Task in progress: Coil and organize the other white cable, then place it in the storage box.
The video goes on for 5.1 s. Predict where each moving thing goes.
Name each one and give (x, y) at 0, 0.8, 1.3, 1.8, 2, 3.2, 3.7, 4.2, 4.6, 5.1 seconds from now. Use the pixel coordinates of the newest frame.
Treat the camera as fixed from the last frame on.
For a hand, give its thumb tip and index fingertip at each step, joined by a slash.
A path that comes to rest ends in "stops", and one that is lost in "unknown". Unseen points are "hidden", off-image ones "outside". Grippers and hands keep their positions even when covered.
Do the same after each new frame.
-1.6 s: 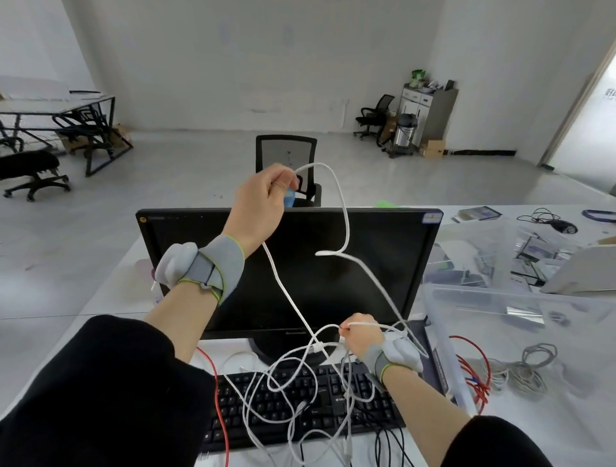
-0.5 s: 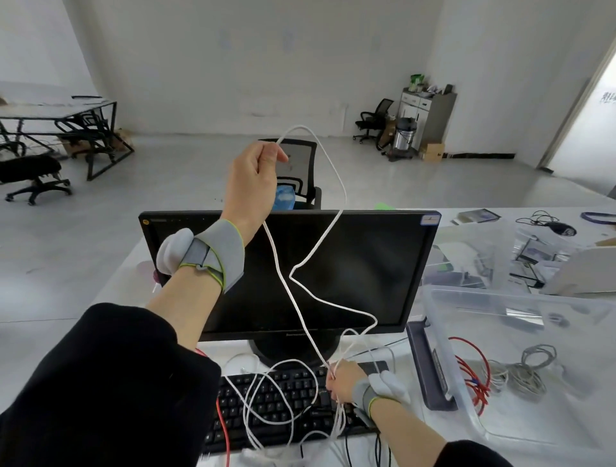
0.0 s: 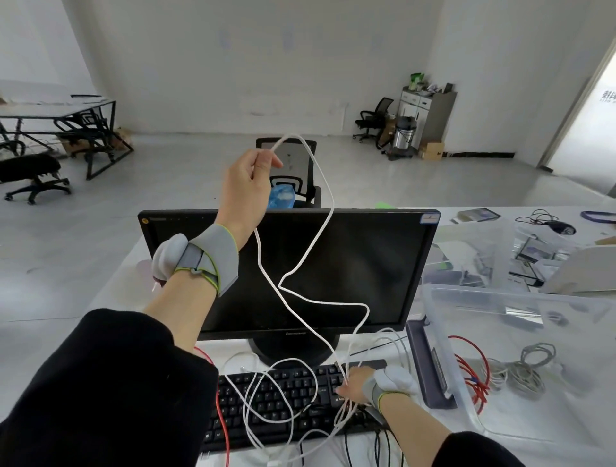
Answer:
long white USB cable: (294, 289) (316, 317) (347, 315) (335, 318) (345, 325) (340, 366) (356, 332) (305, 315) (375, 338) (296, 358)
left hand: (265, 148)/(282, 163) (291, 242)/(295, 237) (308, 231)/(315, 251) (311, 189)/(327, 214) (290, 183)/(277, 220) (295, 199)/(321, 200) (298, 251)/(321, 301) (285, 218)/(283, 204) (341, 292)/(353, 332) (297, 286)/(293, 273)
right hand: (335, 384)/(353, 383) (340, 243)/(334, 266) (349, 239)/(349, 276) (321, 226)/(340, 209) (326, 198)/(334, 199) (309, 264)/(304, 275) (329, 246)/(327, 248) (302, 317)/(303, 332) (350, 262)/(349, 264) (295, 365)/(294, 370)

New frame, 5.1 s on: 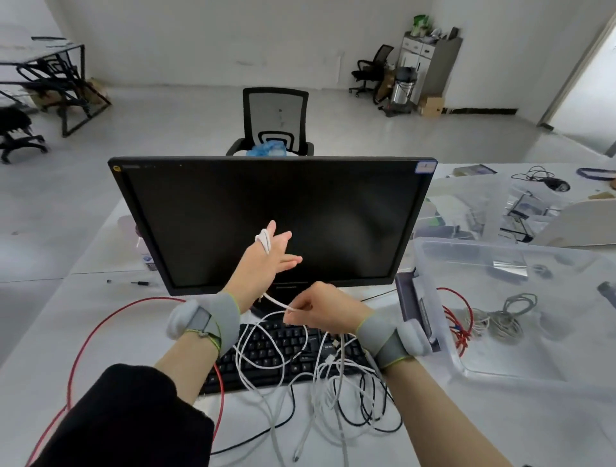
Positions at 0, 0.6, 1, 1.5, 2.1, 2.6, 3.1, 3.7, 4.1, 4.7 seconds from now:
long white USB cable: (284, 306) (294, 302) (267, 315) (315, 330) (291, 323) (264, 280) (292, 320) (260, 276) (289, 321) (244, 276)
left hand: (285, 236)/(281, 223) (299, 271)/(319, 271) (268, 280)/(251, 259) (331, 307)/(348, 328) (294, 304)/(290, 325) (270, 241)/(285, 243) (296, 295)/(308, 341) (278, 273)/(272, 268) (299, 292)/(310, 335) (264, 272)/(257, 259)
right hand: (283, 312)/(283, 317) (313, 281)/(311, 301) (299, 368)/(306, 385) (338, 287)/(333, 292) (320, 306)/(319, 308) (298, 322)/(297, 329) (339, 271)/(333, 266) (288, 334)/(291, 340) (331, 273)/(329, 276) (294, 321)/(279, 317)

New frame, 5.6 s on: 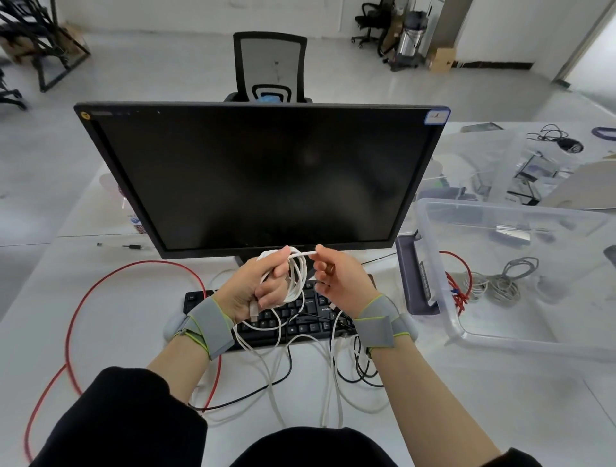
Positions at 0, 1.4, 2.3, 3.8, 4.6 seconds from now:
long white USB cable: (292, 273) (296, 293) (293, 272) (300, 258) (274, 280)
left hand: (289, 248)/(277, 275) (309, 288)/(304, 284) (297, 253)/(303, 261) (298, 233)/(309, 237) (279, 253)/(278, 274)
right hand: (313, 248)/(309, 258) (329, 258)/(321, 256) (307, 271)/(305, 279) (296, 263)/(306, 266) (280, 276)/(267, 275)

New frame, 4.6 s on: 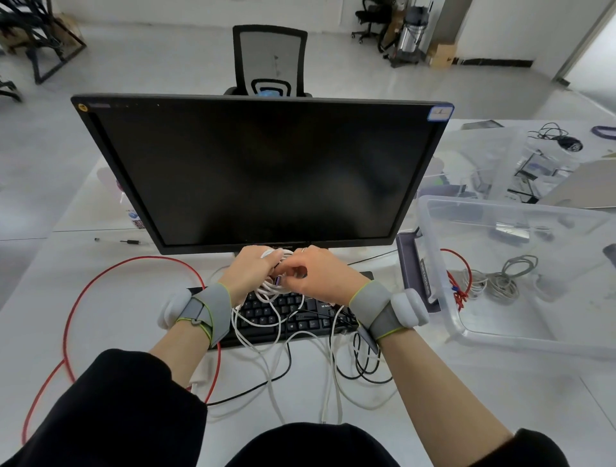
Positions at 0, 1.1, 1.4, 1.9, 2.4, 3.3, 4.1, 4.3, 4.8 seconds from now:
long white USB cable: (274, 276) (276, 288) (291, 280) (302, 279) (313, 281) (326, 263) (327, 252) (321, 256) (313, 253)
left hand: (280, 249)/(279, 270) (271, 271)/(275, 270) (291, 254)/(298, 258) (295, 259)/(298, 260) (289, 282)/(306, 282) (297, 225)/(304, 234) (321, 251)/(304, 244) (322, 256)/(314, 238) (309, 257)/(306, 248)
right hand: (281, 273)/(267, 271) (272, 267)/(266, 271) (299, 238)/(292, 251) (323, 237)/(310, 251) (336, 224)/(329, 238) (344, 226)/(342, 246) (361, 202)/(346, 219) (352, 206)/(339, 222) (345, 213)/(337, 231)

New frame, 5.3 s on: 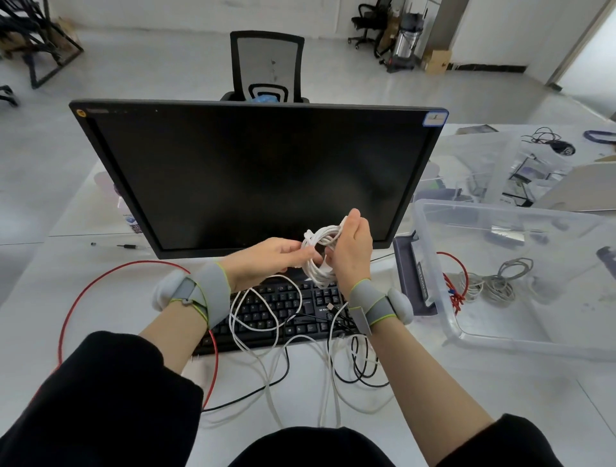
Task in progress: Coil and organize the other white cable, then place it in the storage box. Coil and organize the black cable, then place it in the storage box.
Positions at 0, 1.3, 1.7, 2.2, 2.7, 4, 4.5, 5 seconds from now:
long white USB cable: (322, 253) (317, 274) (301, 270) (302, 265) (318, 257) (455, 330) (437, 332) (442, 330)
left hand: (317, 248)/(326, 262) (300, 263)/(294, 263) (282, 257)/(284, 252) (282, 245)/(286, 238) (303, 244)/(306, 238) (441, 264)/(438, 269) (452, 245)/(439, 250) (457, 243)/(444, 249)
right hand: (354, 207)/(338, 227) (340, 233)/(325, 254) (303, 267)/(300, 265) (303, 257)/(301, 263) (321, 252)/(329, 259) (435, 327)/(438, 331) (427, 332)/(430, 335) (432, 328)/(450, 336)

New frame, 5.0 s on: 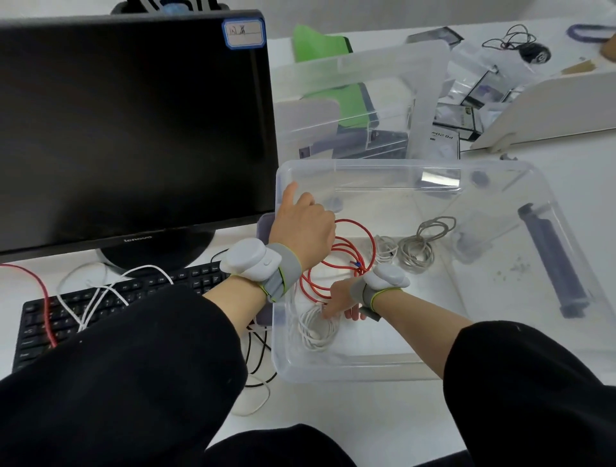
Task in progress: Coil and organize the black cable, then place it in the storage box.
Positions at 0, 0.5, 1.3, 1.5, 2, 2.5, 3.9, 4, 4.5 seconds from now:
thin white charging cable: (255, 406) (255, 406) (255, 406) (255, 406) (255, 406) (186, 307) (134, 365) (117, 374) (26, 419)
black cable: (257, 356) (257, 356) (257, 356) (245, 356) (241, 356) (237, 356) (171, 399) stops
left hand: (335, 219)/(325, 224) (256, 225)/(260, 223) (118, 343)/(135, 333) (148, 344)/(163, 334) (182, 355)/(216, 340) (197, 349)/(202, 337) (107, 260)/(125, 271) (90, 244)/(121, 243) outside
right hand: (323, 314)/(348, 318) (311, 214)/(321, 214) (195, 349)/(219, 348) (230, 343)/(226, 356) (231, 333)/(219, 337) (232, 329)/(230, 326) (136, 261)/(118, 271) (108, 266)/(88, 283) (88, 288)/(97, 326)

